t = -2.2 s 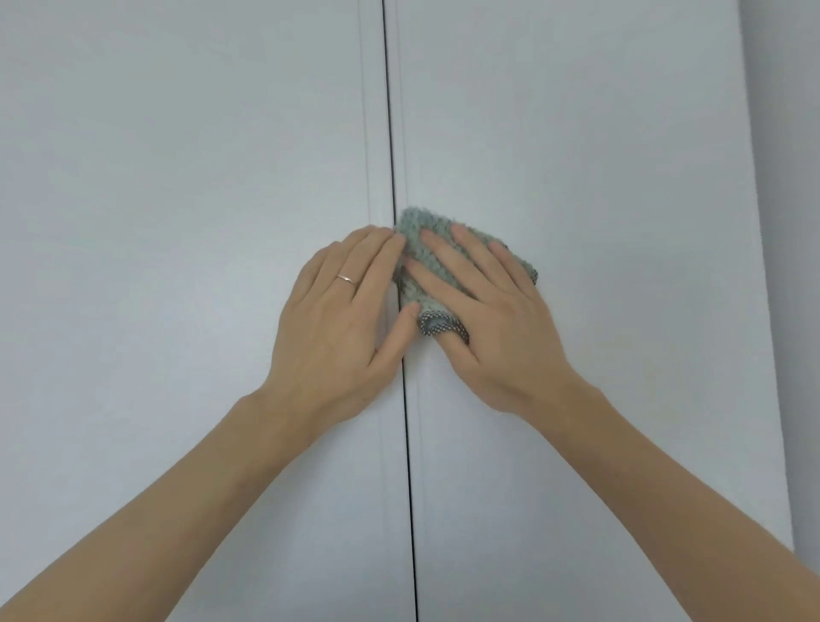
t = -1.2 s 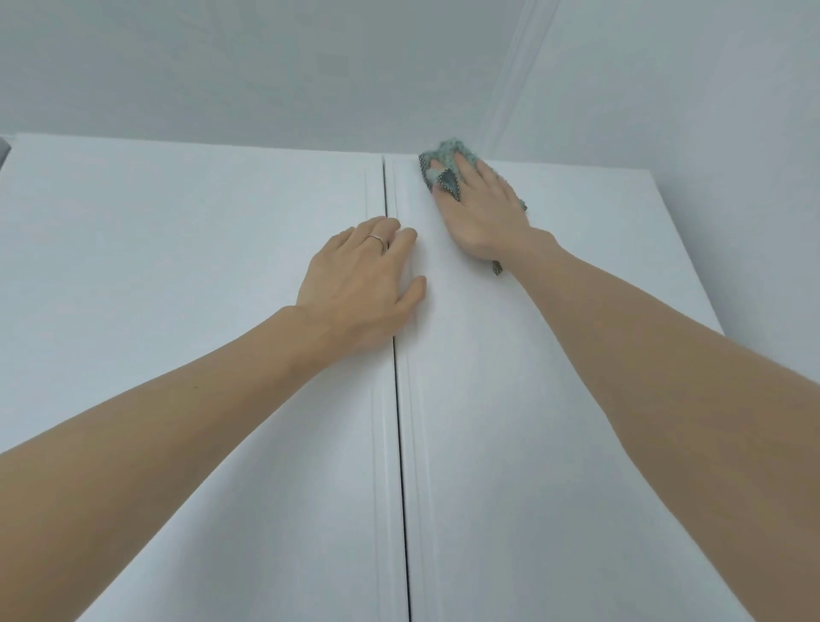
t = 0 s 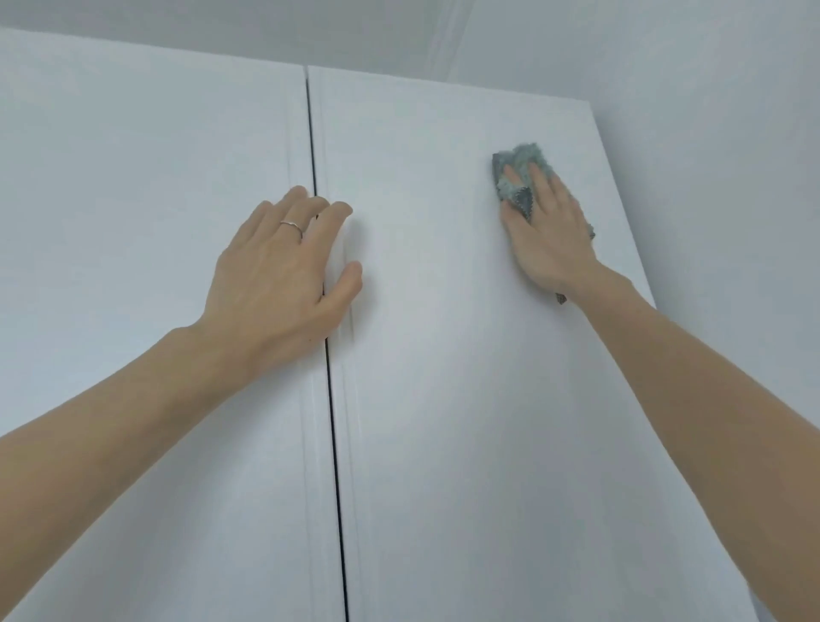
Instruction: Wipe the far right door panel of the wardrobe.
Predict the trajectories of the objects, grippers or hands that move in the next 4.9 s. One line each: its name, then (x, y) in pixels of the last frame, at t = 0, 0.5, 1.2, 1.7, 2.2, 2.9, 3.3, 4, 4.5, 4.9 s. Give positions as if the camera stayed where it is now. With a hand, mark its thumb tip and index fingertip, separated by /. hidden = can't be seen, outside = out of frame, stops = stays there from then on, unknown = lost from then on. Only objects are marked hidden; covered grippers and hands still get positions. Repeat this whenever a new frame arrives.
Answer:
green cleaning cloth: (536, 200) (497, 264) (643, 401) (450, 582) outside outside outside outside outside outside
left hand: (348, 260)/(338, 216) (345, 314)/(335, 267) (378, 481)/(357, 426) (391, 574)/(367, 495) outside outside outside outside outside outside
right hand: (510, 203)/(524, 163) (459, 274)/(470, 224) (602, 416)/(613, 362) outside/(407, 552) outside/(668, 615) outside outside outside outside outside

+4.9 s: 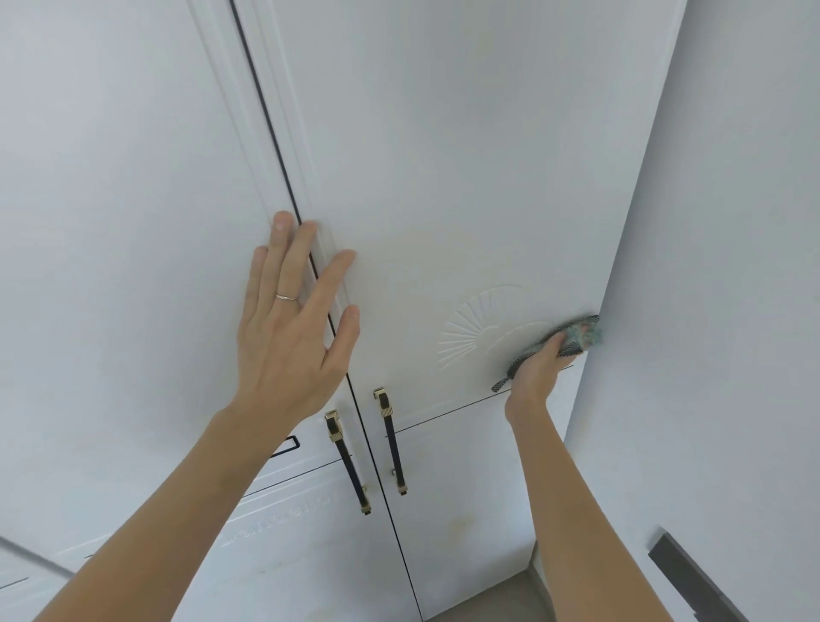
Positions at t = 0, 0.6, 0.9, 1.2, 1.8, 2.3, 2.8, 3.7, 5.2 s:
green cleaning cloth: (556, 345) (414, 368) (432, 387) (434, 416) (406, 420) (440, 391) (391, 343) outside (612, 109)
left hand: (342, 296)/(340, 248) (346, 292)/(341, 250) (347, 289)/(343, 248) (344, 290)/(337, 251) (353, 315)/(344, 271) (349, 320)/(339, 277) (339, 318)/(326, 271) outside outside
right hand: (557, 331)/(578, 336) (400, 399)/(392, 355) (432, 416)/(405, 386) (439, 439)/(405, 416) (418, 432)/(386, 423) (450, 410)/(414, 392) (401, 364)/(359, 346) outside (588, 121)/(652, 91)

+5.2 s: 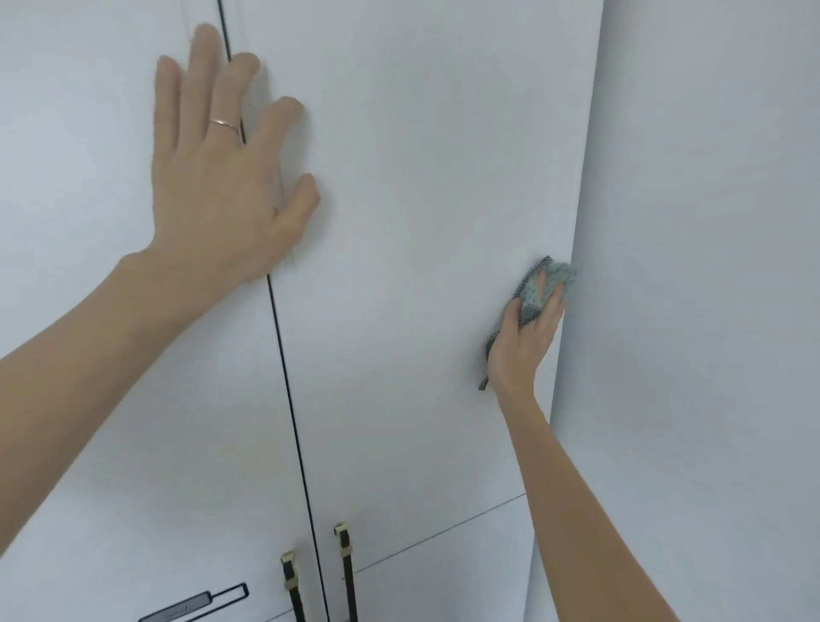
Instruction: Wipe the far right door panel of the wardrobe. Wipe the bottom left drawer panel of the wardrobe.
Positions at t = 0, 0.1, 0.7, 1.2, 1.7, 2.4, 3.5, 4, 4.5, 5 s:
green cleaning cloth: (534, 296) (522, 348) (159, 423) outside hidden hidden hidden hidden outside outside
left hand: (297, 172)/(279, 116) (318, 249)/(302, 196) (86, 430)/(150, 412) outside unknown
right hand: (518, 304)/(560, 285) (502, 351)/(547, 336) (156, 410)/(125, 383) outside unknown

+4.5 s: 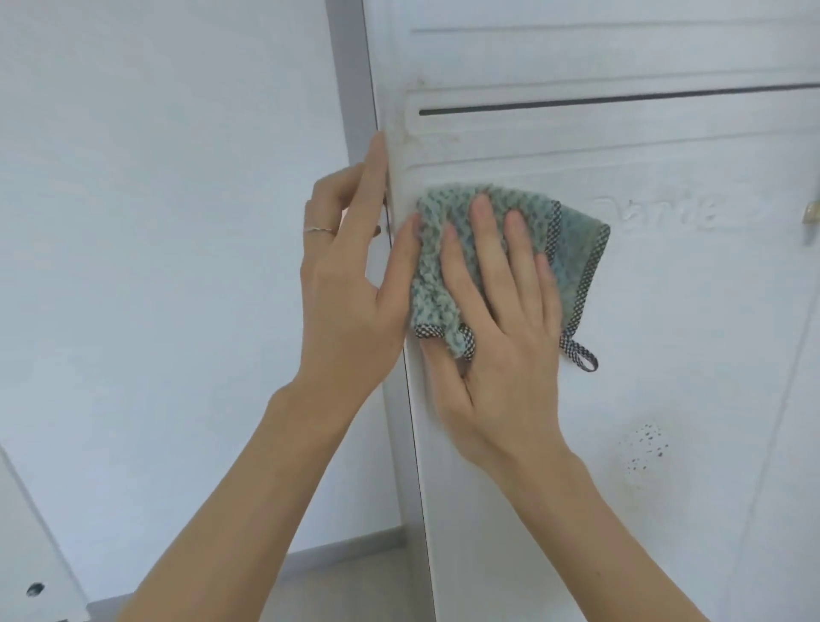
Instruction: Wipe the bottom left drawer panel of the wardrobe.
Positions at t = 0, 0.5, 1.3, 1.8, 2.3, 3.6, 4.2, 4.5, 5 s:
green cleaning cloth: (502, 267) (502, 306) (674, 239) (621, 230) (675, 219) (508, 392) (513, 361) (521, 456) (635, 339)
left hand: (401, 225)/(372, 151) (407, 305)/(382, 222) (452, 292)/(384, 224) (445, 294)/(373, 231) (442, 290)/(373, 228) (431, 360)/(391, 270) (410, 398)/(392, 337) (452, 427)/(396, 349) (456, 423)/(393, 355)
right hand: (433, 312)/(459, 227) (444, 347)/(456, 264) (620, 277)/(637, 192) (574, 283)/(571, 196) (595, 256)/(630, 164) (465, 440)/(459, 375) (469, 412)/(461, 343) (500, 500)/(482, 445) (568, 359)/(598, 287)

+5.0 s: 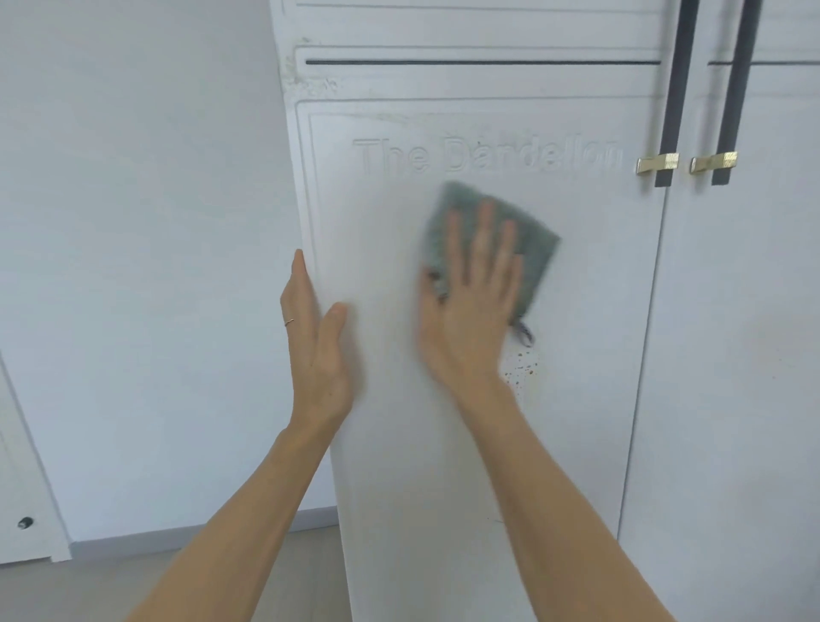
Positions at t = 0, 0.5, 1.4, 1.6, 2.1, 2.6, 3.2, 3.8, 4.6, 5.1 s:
green cleaning cloth: (487, 254) (621, 257) (489, 299) (379, 341) (499, 325) (599, 363) (492, 384) (376, 431) (395, 440) (541, 447)
left hand: (336, 305)/(296, 254) (340, 320)/(299, 254) (319, 313)/(312, 267) (314, 311)/(310, 266) (343, 315)/(304, 269) (346, 320)/(302, 273) (341, 326)/(307, 278) (340, 355)/(309, 308) (365, 380)/(310, 315) (366, 420)/(325, 363)
right hand: (434, 267)/(461, 213) (578, 254)/(617, 214) (434, 303)/(472, 257) (350, 382)/(336, 331) (446, 331)/(482, 286) (551, 359)/(587, 325) (458, 406)/(458, 353) (350, 465)/(339, 414) (378, 472)/(365, 422) (494, 435)/(542, 411)

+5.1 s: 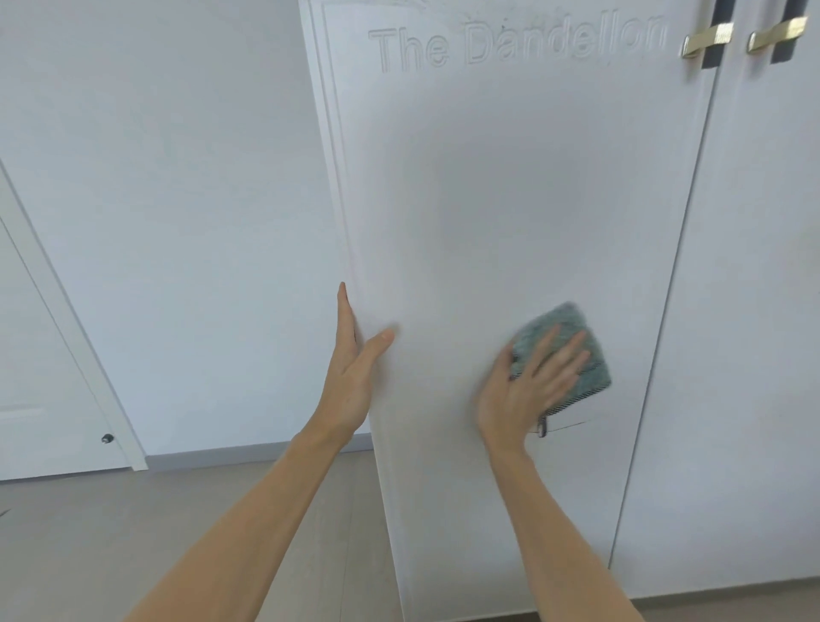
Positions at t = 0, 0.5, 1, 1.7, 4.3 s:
green cleaning cloth: (559, 358) (532, 368) (419, 408) (429, 410) (478, 515)
right hand: (513, 348)/(562, 325) (492, 383)/(503, 337) (384, 424)/(396, 377) (391, 426)/(404, 381) (437, 499)/(471, 496)

